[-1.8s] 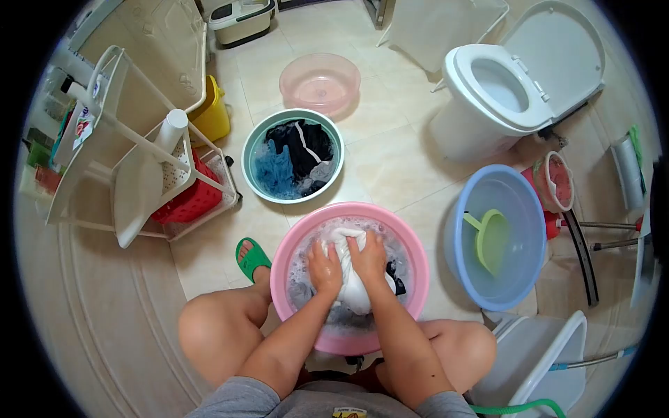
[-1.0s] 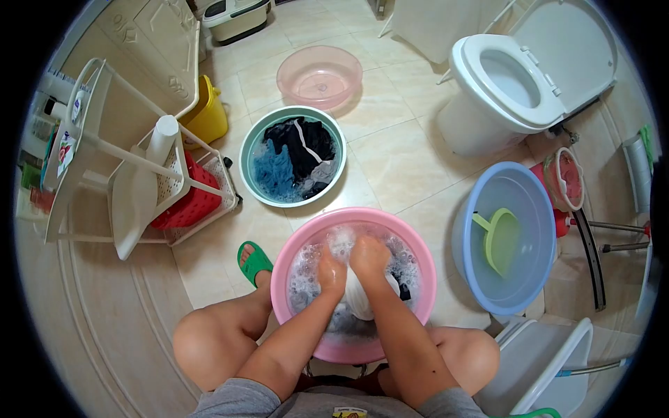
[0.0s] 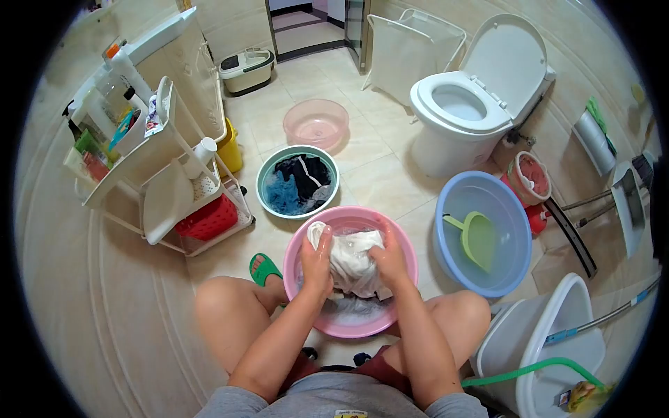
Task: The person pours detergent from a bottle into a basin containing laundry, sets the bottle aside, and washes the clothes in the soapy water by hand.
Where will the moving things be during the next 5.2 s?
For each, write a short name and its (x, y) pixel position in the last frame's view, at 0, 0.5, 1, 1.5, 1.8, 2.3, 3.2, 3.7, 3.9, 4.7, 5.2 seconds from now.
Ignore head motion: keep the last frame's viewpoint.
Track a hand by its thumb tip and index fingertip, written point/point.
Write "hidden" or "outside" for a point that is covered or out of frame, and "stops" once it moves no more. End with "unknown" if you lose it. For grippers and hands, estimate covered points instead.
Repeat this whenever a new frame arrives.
white garment with black trim: (352, 263) (372, 277) (357, 281) (371, 279) (351, 277) (346, 268) (350, 280) (347, 268) (343, 263) (349, 273) (352, 274)
left hand: (324, 229)/(325, 224) (334, 251)/(345, 259) (343, 252)/(352, 259) (334, 250)/(340, 258) (338, 249)/(347, 255) (319, 237)/(317, 234) (335, 253)/(342, 258) (330, 240)/(341, 243) (303, 235)/(312, 234) (333, 251)/(318, 245) (330, 243)/(318, 243)
right hand: (370, 248)/(369, 227) (336, 261)/(342, 265) (351, 246)/(351, 251) (335, 253)/(338, 259) (359, 240)/(358, 250) (363, 242)/(368, 241) (346, 250)/(349, 253) (360, 237)/(360, 241) (365, 225)/(364, 232) (349, 241)/(365, 234) (356, 241)/(365, 231)

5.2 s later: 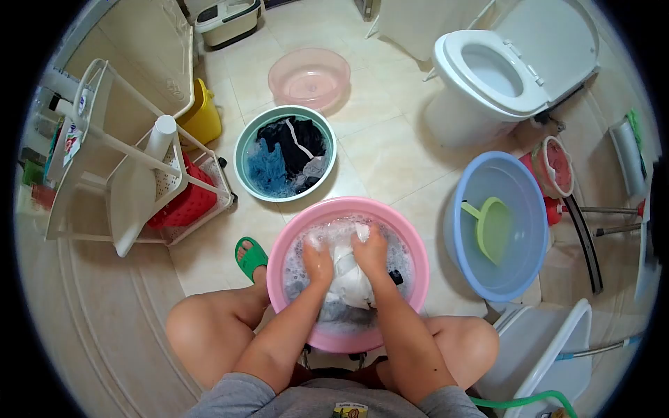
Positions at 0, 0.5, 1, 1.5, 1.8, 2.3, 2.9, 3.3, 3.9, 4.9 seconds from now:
white garment with black trim: (351, 277) (352, 275) (363, 349) (363, 295) (377, 299) (353, 302) (348, 300) (362, 299) (378, 297) (364, 295)
left hand: (324, 239)/(310, 235) (306, 239)/(314, 229) (273, 284)/(302, 255) (293, 237)/(313, 233) (328, 254)/(346, 257) (335, 260)/(345, 265) (343, 264)/(350, 264) (294, 236)/(307, 244) (333, 264)/(341, 266) (309, 256)/(319, 262)
right hand: (356, 236)/(368, 223) (374, 260)/(374, 240) (411, 355)/(409, 336) (327, 327)/(330, 310) (325, 282)/(331, 279) (350, 257)/(353, 261) (357, 254)/(357, 251) (297, 331)/(300, 329) (328, 276)/(333, 280) (301, 313)/(309, 309)

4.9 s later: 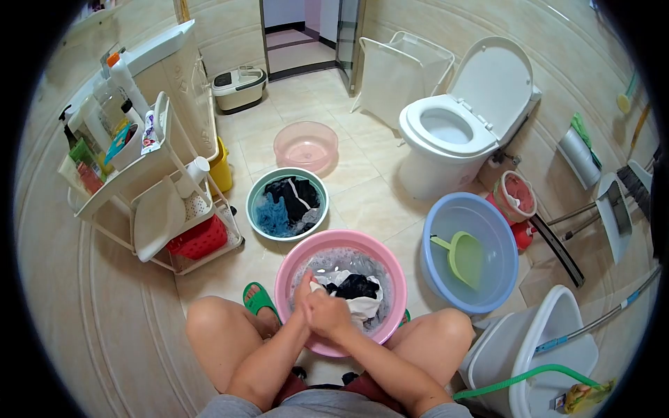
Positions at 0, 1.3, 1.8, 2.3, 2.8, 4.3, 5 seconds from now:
white garment with black trim: (353, 296) (332, 286) (341, 295) (342, 302) (341, 304) (362, 293) (341, 293)
left hand: (309, 270)/(317, 277) (313, 268)/(301, 261) (326, 274)/(315, 261) (328, 280)/(318, 272) (327, 278)/(318, 270) (320, 268)/(329, 269) (328, 263)/(334, 263)
right hand: (304, 303)/(310, 302) (342, 269)/(351, 250) (334, 269)/(348, 259) (338, 271)/(347, 268) (335, 270)/(341, 271) (316, 288)/(322, 282) (353, 257)/(354, 261)

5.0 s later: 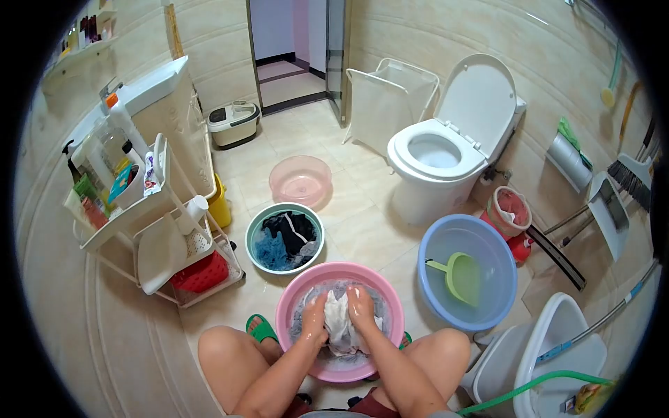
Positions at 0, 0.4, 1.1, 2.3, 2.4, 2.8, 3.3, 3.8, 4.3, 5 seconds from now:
white garment with black trim: (339, 322) (338, 319) (356, 326) (351, 325) (358, 325) (358, 323) (332, 324) (341, 331) (338, 328) (342, 323)
left hand: (324, 294)/(330, 293) (319, 295)/(321, 292) (321, 304)/(328, 305) (303, 298)/(311, 303) (315, 304)/(322, 305) (316, 305)/(326, 306) (305, 291)/(309, 291) (323, 306)/(333, 310) (320, 297)/(326, 304) (324, 305)/(310, 295)
right hand: (348, 287)/(350, 291) (343, 293)/(348, 291) (328, 304)/(332, 305) (303, 330)/(303, 323) (323, 308)/(326, 302) (310, 320)/(310, 310) (335, 299)/(335, 296) (333, 299)/(336, 299) (342, 292)/(344, 292) (335, 302)/(348, 288)

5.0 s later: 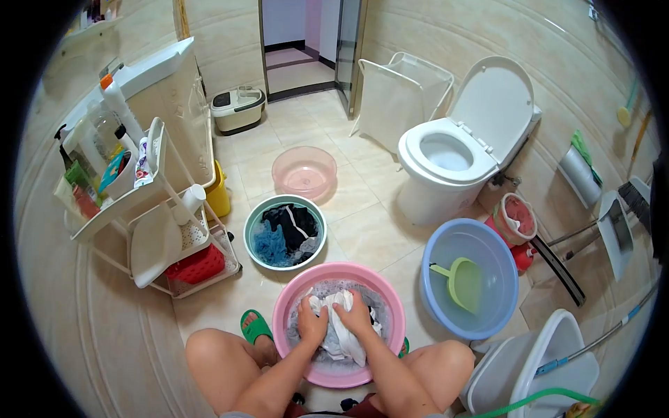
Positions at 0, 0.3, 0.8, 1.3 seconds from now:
right hand: (335, 305)/(350, 290) (333, 303)/(352, 291) (337, 305)/(349, 297) (338, 304)/(342, 303)

